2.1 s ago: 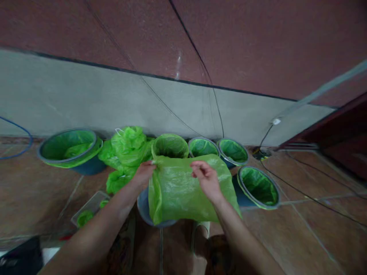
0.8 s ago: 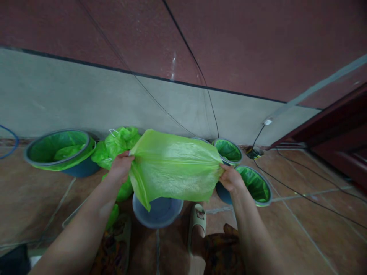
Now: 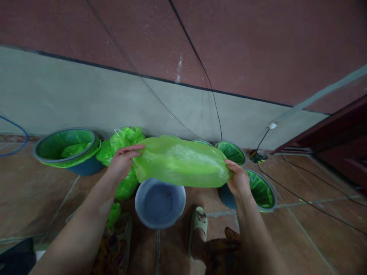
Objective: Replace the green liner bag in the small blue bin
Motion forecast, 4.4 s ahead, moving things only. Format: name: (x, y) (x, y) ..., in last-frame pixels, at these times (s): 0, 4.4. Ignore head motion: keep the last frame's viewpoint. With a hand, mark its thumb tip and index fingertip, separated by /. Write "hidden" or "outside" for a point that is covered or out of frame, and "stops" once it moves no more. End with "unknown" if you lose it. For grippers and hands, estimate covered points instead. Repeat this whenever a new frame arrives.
green plastic liner bag: (181, 162) (167, 172)
right hand: (227, 165)/(226, 162) (204, 183)/(202, 181)

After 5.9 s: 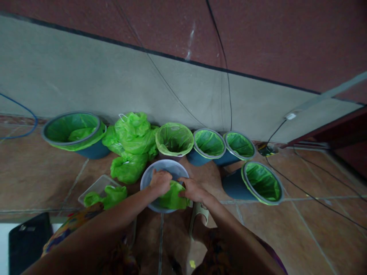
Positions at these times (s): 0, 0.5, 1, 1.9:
green plastic liner bag: (171, 196) (177, 200) (171, 193) (166, 188)
left hand: (168, 183)/(170, 186) (171, 178)/(174, 177) (153, 169)/(155, 171) (154, 163)/(154, 166)
right hand: (180, 197)/(176, 185) (175, 184)/(175, 185) (190, 181)/(189, 180) (175, 163)/(174, 164)

